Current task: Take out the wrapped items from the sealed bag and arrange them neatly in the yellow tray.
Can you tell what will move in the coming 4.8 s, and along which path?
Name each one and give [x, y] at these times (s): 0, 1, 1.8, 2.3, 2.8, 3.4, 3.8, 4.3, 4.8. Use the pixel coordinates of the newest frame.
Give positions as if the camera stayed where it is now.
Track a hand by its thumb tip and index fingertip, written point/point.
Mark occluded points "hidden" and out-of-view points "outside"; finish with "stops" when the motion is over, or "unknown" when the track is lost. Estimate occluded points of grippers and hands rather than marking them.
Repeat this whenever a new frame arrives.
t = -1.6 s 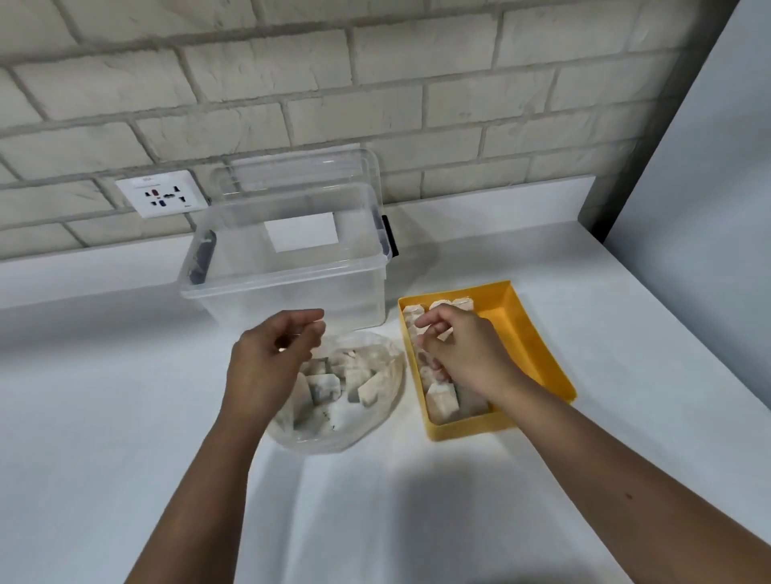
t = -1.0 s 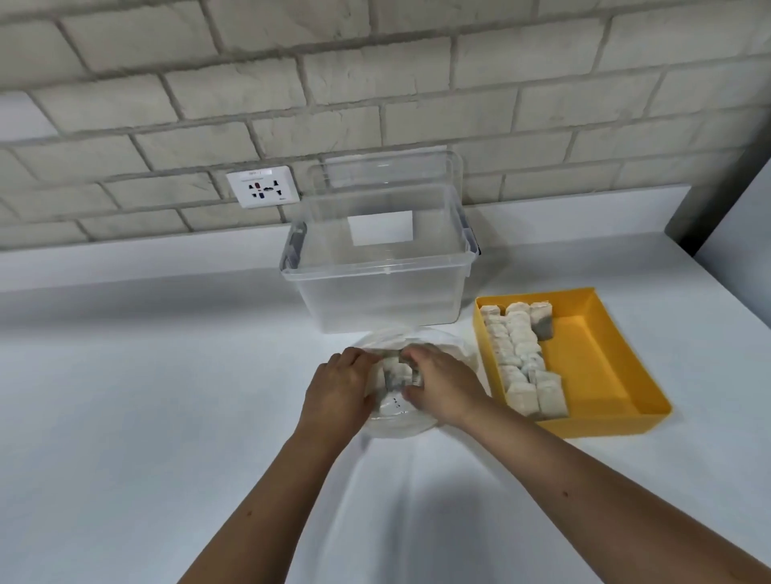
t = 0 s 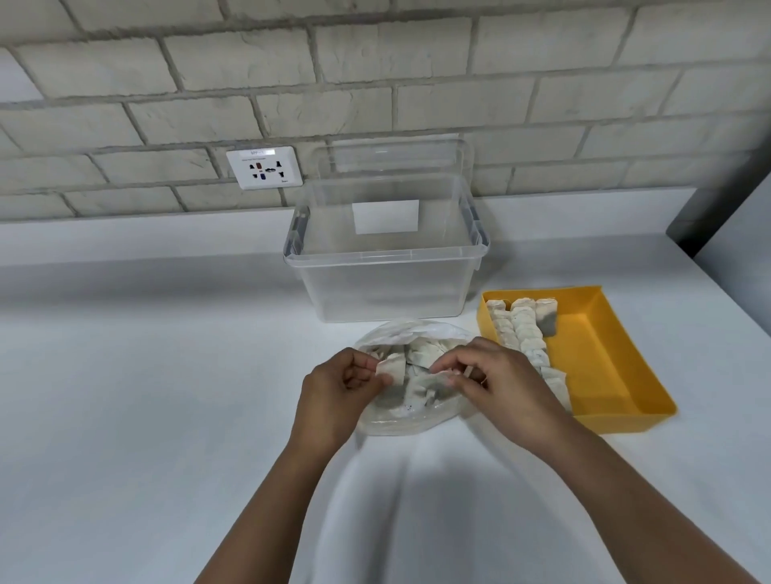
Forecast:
stack of white tea bags: [390, 370] [366, 398] [399, 414] [394, 421] [379, 403] [393, 400] [398, 411] [402, 423] [368, 403]
white tea bag: hidden [423, 352] [423, 352] [423, 352] [422, 350] [418, 426] [415, 482] [407, 433] hidden
left hand: [388, 378]/[378, 375] [361, 387]/[370, 384] [381, 407]/[405, 404] [390, 406]/[398, 409] [373, 390]/[380, 395] [386, 388]/[394, 399] [393, 396]/[395, 412] [407, 409]/[414, 405] [366, 390]/[372, 385]
right hand: [446, 379]/[433, 371] [395, 393]/[403, 382] [413, 402]/[411, 411] [423, 395]/[424, 404] [436, 351]/[444, 343] [424, 420]/[418, 418] [417, 448]/[410, 458] [406, 399]/[403, 401] [375, 365]/[383, 369]

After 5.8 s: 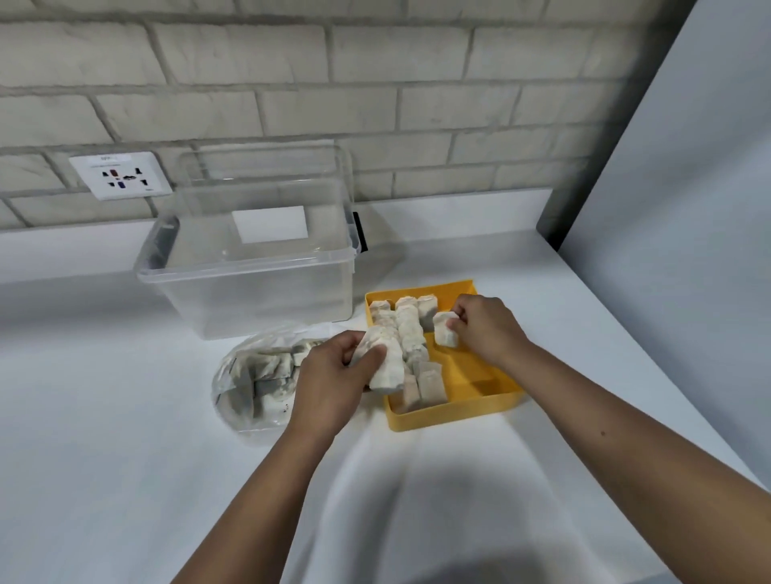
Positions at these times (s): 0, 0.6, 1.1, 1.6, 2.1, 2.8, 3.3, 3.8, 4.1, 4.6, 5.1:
stack of white tea bags: [382, 359] [383, 352] [397, 350] [396, 355] [402, 359] [408, 359] [409, 371] [398, 349] [398, 346] [397, 350] [405, 355]
white tea bag: [446, 329] [430, 317] [435, 310] [435, 310] hidden hidden hidden hidden hidden hidden hidden
white tea bag: hidden hidden hidden [420, 351] [439, 333] [438, 316] [438, 316] hidden hidden hidden hidden
white tea bag: hidden hidden hidden hidden hidden hidden [442, 366] [442, 334] [433, 327] [433, 310] [433, 310]
left hand: [381, 346]/[385, 342] [379, 343]/[383, 337] [396, 339]/[396, 338] [401, 347]/[406, 345] [397, 354]/[400, 350] [406, 354]/[408, 350] [420, 376]/[421, 359] [393, 344]/[397, 339] [393, 338]/[397, 334] [396, 340]/[409, 344] [404, 342]/[407, 348]
right hand: [447, 315]/[454, 318] [435, 309]/[441, 312] [402, 345]/[414, 341] [426, 341]/[430, 343] [446, 323]/[450, 321] [419, 360]/[432, 357] [450, 364]/[452, 368] [448, 326]/[453, 316] [435, 323]/[446, 308] [444, 344]/[453, 342] [442, 336]/[448, 328]

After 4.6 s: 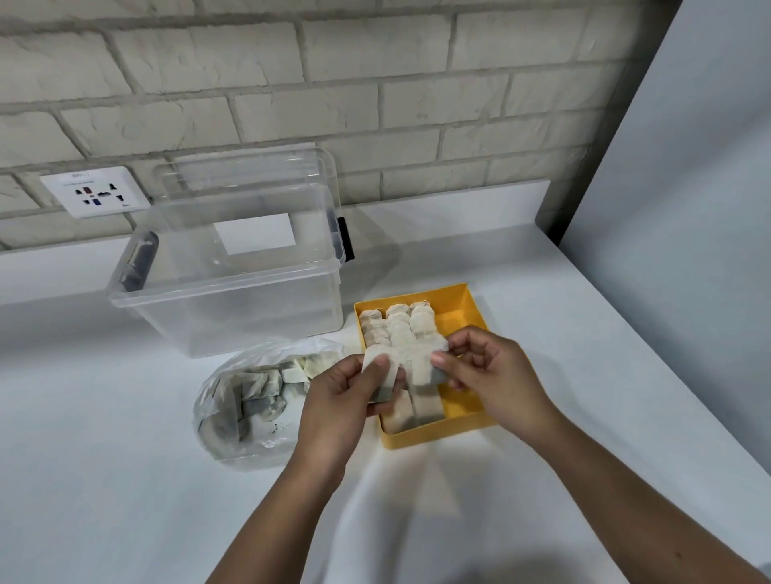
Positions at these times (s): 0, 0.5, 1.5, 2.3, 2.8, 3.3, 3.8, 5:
clear plastic bag: [263, 403] [263, 403] [263, 403] [263, 403] [263, 403] [262, 421] [233, 426] [236, 424]
stack of white tea bags: [382, 371] [390, 376] [451, 346] [434, 349] stops
left hand: [382, 358]/[396, 362] [391, 360]/[394, 366] [387, 360]/[395, 355] [386, 355]/[392, 354] [287, 364]/[295, 358] [263, 436]/[260, 378] [244, 431]/[231, 379] [224, 428]/[228, 379]
right hand: [434, 360]/[443, 357] [435, 346]/[443, 337] [458, 342]/[463, 345] [436, 343]/[444, 347] [396, 345]/[403, 329] [293, 409]/[283, 392] [284, 422]/[278, 406] [284, 391]/[290, 399]

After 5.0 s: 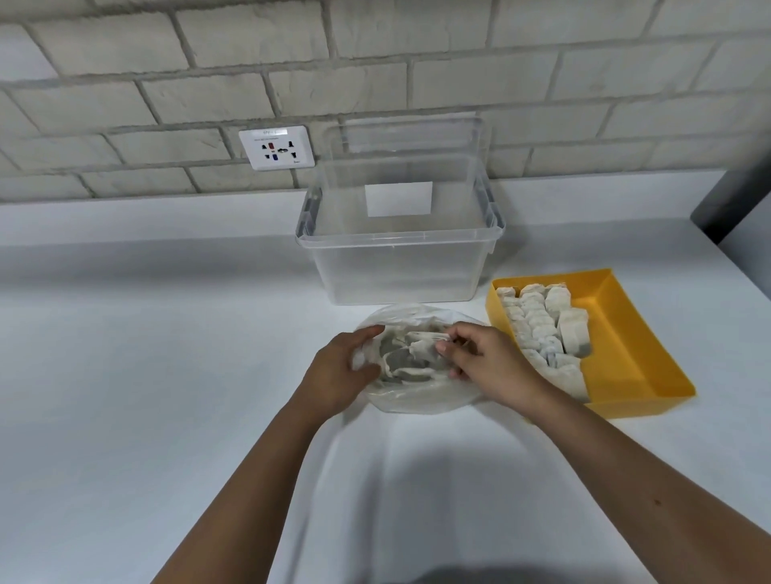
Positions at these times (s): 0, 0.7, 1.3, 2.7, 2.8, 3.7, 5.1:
clear plastic bag: [416, 361] [431, 373] stops
bunch of white and grey tea bags: [424, 347] [406, 337] [408, 343] [427, 365] [427, 366] [378, 353] [391, 358]
left hand: [377, 367]/[381, 326] [402, 330]/[400, 323] [398, 335]/[399, 339] [406, 342]/[422, 356] [414, 347]/[423, 360] [362, 346]/[371, 346] [376, 346]/[385, 348]
right hand: [437, 344]/[442, 352] [421, 337]/[417, 341] [425, 338]/[423, 334] [421, 360]/[429, 335] [415, 359]/[428, 334] [420, 367]/[426, 361] [445, 377]/[449, 376]

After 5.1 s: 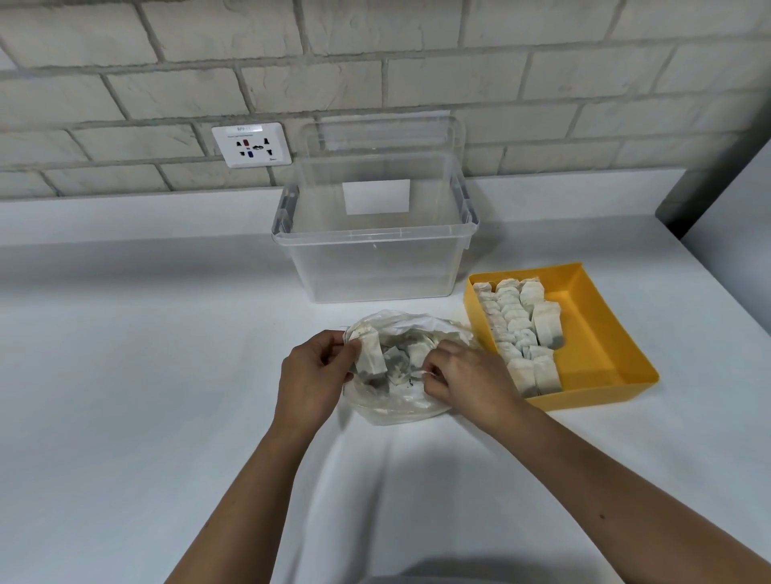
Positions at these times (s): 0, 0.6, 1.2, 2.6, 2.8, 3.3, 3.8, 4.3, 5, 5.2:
bunch of white and grey tea bags: [369, 353] [403, 362] [390, 357] [374, 357] [370, 362] [404, 344] [506, 340] [520, 336] [527, 331] [533, 325]
white tea bag: hidden hidden hidden hidden [404, 389] [465, 366] [610, 332] [592, 325] [625, 314] [625, 314]
left hand: [353, 342]/[362, 344] [387, 341]/[399, 354] [385, 348]/[385, 354] [363, 341]/[362, 355] [359, 346]/[358, 361] [397, 334]/[397, 346] [496, 323]/[493, 336] [511, 320]/[511, 330] [520, 320]/[520, 326] [525, 316]/[521, 322]
right hand: [423, 370]/[426, 369] [405, 338]/[402, 337] [396, 331]/[395, 329] [411, 378]/[400, 373] [400, 386]/[391, 373] [449, 341]/[447, 336] [579, 324]/[577, 321] [556, 322]/[554, 324] [559, 295]/[560, 298] [541, 318]/[551, 316]

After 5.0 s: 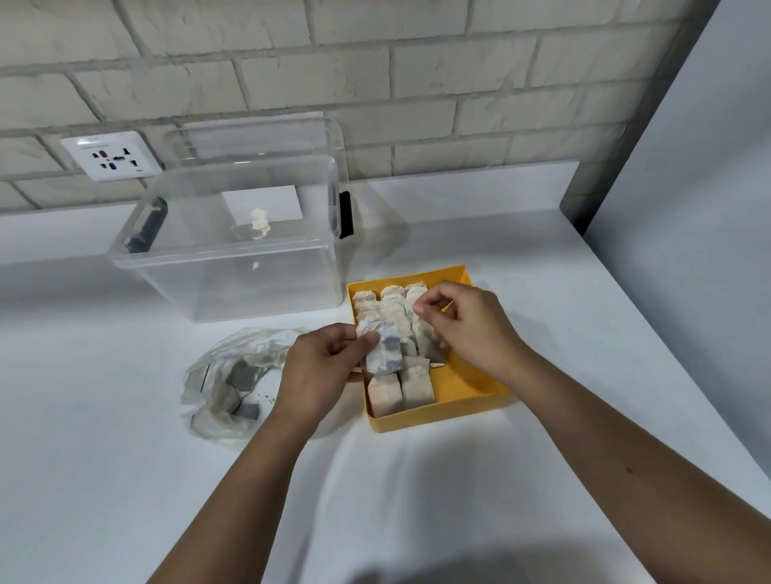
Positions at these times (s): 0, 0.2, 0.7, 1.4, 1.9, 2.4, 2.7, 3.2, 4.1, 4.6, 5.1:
bunch of white and grey tea bags: [382, 347] [384, 341] [386, 340] [379, 349] [394, 345] [409, 358] [393, 350] [394, 348] [402, 357] stops
white tea bag: hidden hidden [411, 333] [437, 357] [433, 362] [433, 362] [433, 362] hidden hidden hidden hidden
white tea bag: hidden hidden hidden hidden hidden [425, 340] [456, 328] [439, 370] [442, 381] hidden hidden
white tea bag: hidden hidden hidden hidden hidden hidden hidden hidden [435, 348] [442, 377] [441, 378]
left hand: [373, 335]/[375, 342] [376, 331]/[377, 337] [379, 334]/[381, 340] [371, 340]/[375, 342] [388, 339]/[386, 344] [406, 354]/[401, 351] [385, 346]/[383, 350] [386, 348]/[385, 353] [405, 352]/[394, 358] [390, 339]/[394, 352] [396, 343]/[396, 346]
right hand: [417, 306]/[420, 309] [388, 333]/[402, 330] [415, 325]/[426, 320] [441, 339]/[451, 338] [410, 332]/[417, 329] [433, 339]/[441, 342] [466, 323]/[471, 326] [447, 358]/[456, 363] [446, 330]/[449, 332] [442, 355]/[449, 360] [431, 347]/[439, 334]

